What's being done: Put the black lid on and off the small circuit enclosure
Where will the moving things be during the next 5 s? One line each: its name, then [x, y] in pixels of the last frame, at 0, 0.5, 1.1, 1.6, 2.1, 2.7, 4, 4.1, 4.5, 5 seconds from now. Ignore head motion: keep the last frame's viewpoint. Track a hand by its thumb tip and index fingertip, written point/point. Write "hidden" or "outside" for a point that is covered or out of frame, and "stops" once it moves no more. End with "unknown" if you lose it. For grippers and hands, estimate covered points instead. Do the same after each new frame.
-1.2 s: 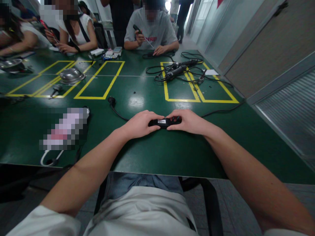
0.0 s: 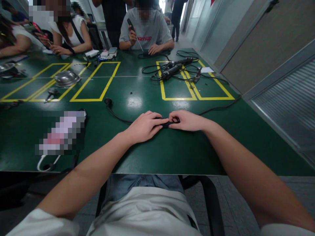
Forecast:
black lid with white label: [164, 123] [164, 123] [164, 124] [162, 124] [162, 124] [162, 123] [160, 116] [155, 111] [147, 112] [147, 113]
left hand: [162, 126]/[169, 121] [163, 127]/[170, 122] [163, 127]/[170, 121] [164, 127]/[170, 122] [164, 127]/[169, 121] [165, 125]/[170, 119] [161, 117]/[164, 112] [157, 114]/[159, 108] [148, 115]/[152, 110] [152, 121]/[144, 126]
right hand: [168, 127]/[172, 125] [168, 127]/[172, 125] [169, 128]/[170, 124] [165, 131]/[166, 122] [164, 130]/[166, 123] [164, 129]/[166, 123] [163, 129]/[169, 123] [164, 128]/[167, 123] [166, 118]/[176, 124] [166, 122]/[177, 125]

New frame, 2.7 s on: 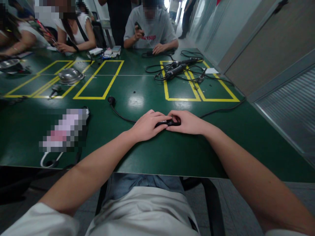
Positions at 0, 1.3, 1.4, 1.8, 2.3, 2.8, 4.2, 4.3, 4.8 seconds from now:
black lid with white label: [164, 123] [163, 116] [157, 111] [150, 112] [150, 112] [150, 112] [162, 120] stops
left hand: [167, 126]/[172, 119] [163, 117]/[166, 112] [159, 113]/[162, 108] [150, 115]/[154, 110] [154, 121]/[146, 126] [154, 120]/[148, 124] [161, 124]/[165, 117] [161, 127]/[166, 120] [161, 127]/[166, 119]
right hand: [166, 129]/[169, 124] [165, 129]/[171, 123] [166, 128]/[169, 123] [169, 118]/[179, 125] [168, 122]/[179, 125] [166, 122]/[179, 125] [169, 119]/[175, 123] stops

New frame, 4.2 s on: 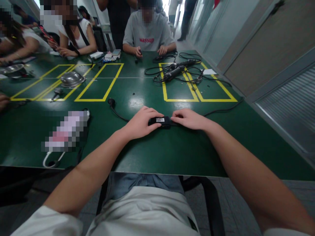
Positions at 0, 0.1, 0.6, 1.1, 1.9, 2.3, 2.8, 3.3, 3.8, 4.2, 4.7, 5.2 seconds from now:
black lid with white label: [161, 121] [162, 122] [162, 122] [162, 122] [162, 122] [163, 123] [155, 115] [156, 115] [156, 115] [156, 115] [156, 113] [163, 123]
left hand: [160, 124]/[164, 118] [161, 128]/[165, 120] [161, 128]/[165, 120] [161, 128]/[165, 120] [160, 128]/[165, 116] [160, 127]/[164, 115] [152, 116]/[153, 113] [149, 120]/[142, 127] [150, 121]/[143, 126] [150, 118]/[151, 113] [154, 116]/[157, 112] [160, 128]/[165, 124]
right hand: [168, 120]/[175, 124] [168, 120]/[174, 124] [167, 120]/[175, 124] [167, 121]/[175, 124] [166, 117]/[174, 123] [169, 114]/[175, 122] [167, 121]/[178, 126] [171, 124]/[185, 128] [170, 124]/[185, 127] [169, 124]/[185, 127] [171, 128]/[176, 127] [170, 129]/[176, 127]

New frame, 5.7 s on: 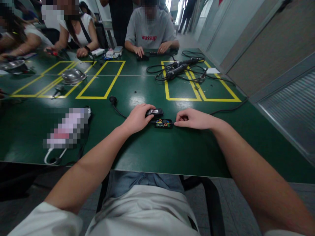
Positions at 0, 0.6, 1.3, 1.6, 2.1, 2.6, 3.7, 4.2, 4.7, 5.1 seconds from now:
left hand: [152, 115]/[155, 111] [153, 118]/[145, 125] [154, 119]/[146, 124] [154, 118]/[145, 124] [155, 118]/[145, 123] [154, 118]/[146, 123] [155, 120]/[147, 124] [154, 121]/[146, 122] [155, 121]/[155, 124] [155, 115]/[157, 116]

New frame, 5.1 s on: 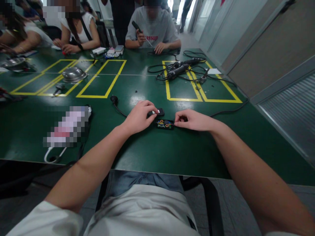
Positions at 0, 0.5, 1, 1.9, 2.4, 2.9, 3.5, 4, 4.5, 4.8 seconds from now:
black lid with white label: [156, 113] [155, 113] [164, 118] [164, 122] [164, 122] [165, 122] [165, 123] [165, 122] stops
left hand: [155, 115]/[157, 115] [152, 116]/[155, 108] [160, 122]/[164, 116] [160, 126]/[165, 121] [160, 127]/[166, 121] [160, 128]/[166, 121] [160, 128]/[166, 119] [160, 128]/[165, 120] [159, 125]/[164, 115] [160, 124]/[164, 115]

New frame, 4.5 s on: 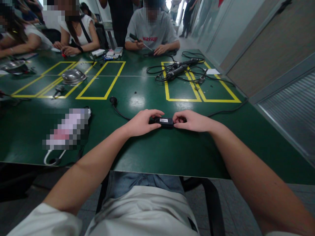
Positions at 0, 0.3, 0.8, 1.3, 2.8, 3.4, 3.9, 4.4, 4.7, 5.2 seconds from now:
black lid with white label: [164, 121] [164, 120] [158, 115] stops
left hand: [159, 126]/[164, 116] [160, 125]/[164, 116] [152, 117]/[156, 113] [149, 123]/[154, 123] [150, 123]/[153, 122] [149, 123]/[153, 123] [149, 124]/[153, 124] [150, 124]/[153, 124] stops

